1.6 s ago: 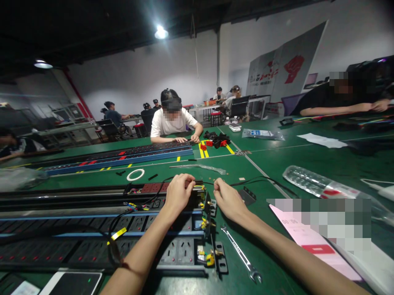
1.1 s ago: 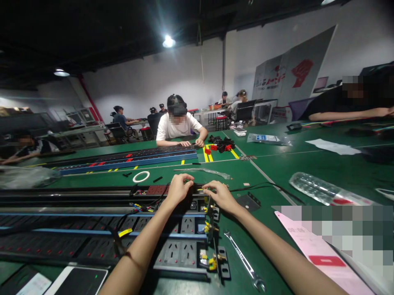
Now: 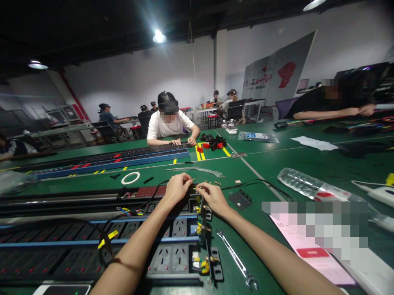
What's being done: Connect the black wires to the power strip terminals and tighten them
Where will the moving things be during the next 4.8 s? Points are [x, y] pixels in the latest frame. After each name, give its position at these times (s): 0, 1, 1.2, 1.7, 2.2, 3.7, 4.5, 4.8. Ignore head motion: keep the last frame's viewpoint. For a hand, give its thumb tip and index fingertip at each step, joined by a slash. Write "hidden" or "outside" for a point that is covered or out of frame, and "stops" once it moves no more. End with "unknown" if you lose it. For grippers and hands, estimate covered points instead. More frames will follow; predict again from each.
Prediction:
left hand: [191, 181]/[192, 182] [190, 185]/[193, 186] [191, 186]/[193, 187] [195, 187]/[197, 185] [195, 187]/[199, 184] [197, 185]/[197, 188] stops

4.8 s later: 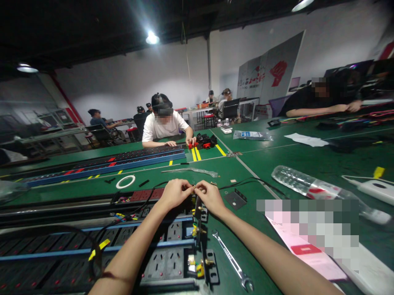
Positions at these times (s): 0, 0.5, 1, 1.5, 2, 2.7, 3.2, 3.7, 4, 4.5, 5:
left hand: [193, 188]/[193, 191] [193, 189]/[193, 191] [193, 189]/[193, 191] [193, 189]/[193, 191] [193, 189]/[193, 191] [192, 190]/[194, 183] [194, 189]/[196, 183] [195, 190]/[198, 186] [195, 190]/[197, 188] [195, 190]/[197, 190] [196, 190]/[196, 191]
right hand: [195, 189]/[195, 191] [195, 190]/[195, 191] [195, 190]/[195, 191] [196, 189]/[195, 191] [195, 189]/[195, 191] [198, 190]/[195, 189] [199, 188]/[198, 189] [202, 184]/[200, 187] [211, 170]/[208, 174] [224, 184]/[221, 184] [232, 191]/[227, 191]

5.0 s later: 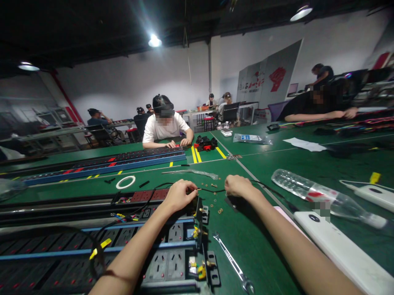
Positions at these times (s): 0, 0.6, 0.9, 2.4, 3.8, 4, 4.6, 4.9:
right hand: [232, 193]/[228, 193] [229, 196]/[226, 193] [227, 199]/[224, 194] [201, 187]/[201, 186] [203, 192]/[202, 188] [202, 192]/[201, 188] stops

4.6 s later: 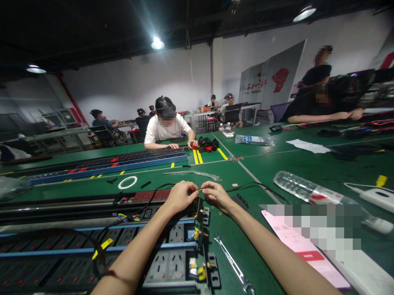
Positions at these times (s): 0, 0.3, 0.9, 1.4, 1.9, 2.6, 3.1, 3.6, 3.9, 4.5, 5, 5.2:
black metal end bracket: [241, 202] [241, 202] [241, 202] [241, 202] [241, 202] [241, 202] [241, 202] [241, 202] [235, 198] [207, 195] [196, 192] [196, 192]
left hand: [198, 192]/[199, 193] [198, 192]/[199, 193] [198, 192]/[199, 193] [198, 192]/[199, 193] [200, 192]/[200, 193] [199, 193]/[200, 192] [200, 192]/[199, 194] [197, 193]/[198, 194] [196, 193]/[198, 194] [196, 192]/[199, 193] [198, 197]/[198, 185] [198, 199]/[198, 181]
right hand: [202, 191]/[202, 188] [201, 191]/[202, 189] [202, 192]/[202, 189] [201, 191]/[202, 189] [198, 192]/[199, 186] [215, 198]/[212, 196] [220, 205]/[218, 205] [242, 195]/[233, 188] [240, 192]/[233, 191] [207, 197]/[201, 190] [200, 199]/[200, 190] [200, 200]/[199, 191]

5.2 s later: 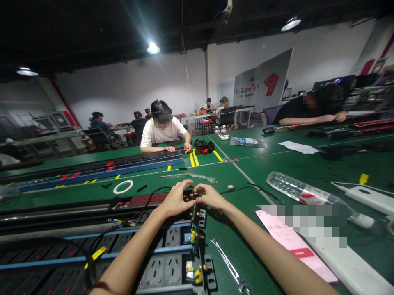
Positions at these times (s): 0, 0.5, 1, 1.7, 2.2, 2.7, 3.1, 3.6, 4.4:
right hand: [197, 202]/[195, 194] [221, 204]/[214, 204] [214, 202]/[212, 203] [197, 197]/[195, 193] [196, 197]/[194, 192] [225, 209]/[218, 206] [220, 211]/[213, 209] [210, 202]/[207, 204] [197, 197]/[196, 193]

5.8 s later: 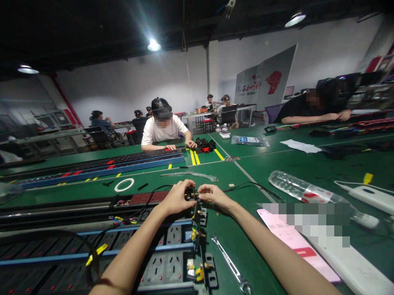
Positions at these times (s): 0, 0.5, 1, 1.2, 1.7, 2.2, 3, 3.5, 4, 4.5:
right hand: [198, 197]/[199, 193] [197, 196]/[197, 192] [196, 195]/[198, 193] [196, 195]/[198, 194] [195, 188]/[200, 200] [200, 177]/[198, 190] [194, 179]/[195, 187] [196, 178]/[195, 183] outside [100, 281]/[122, 259]

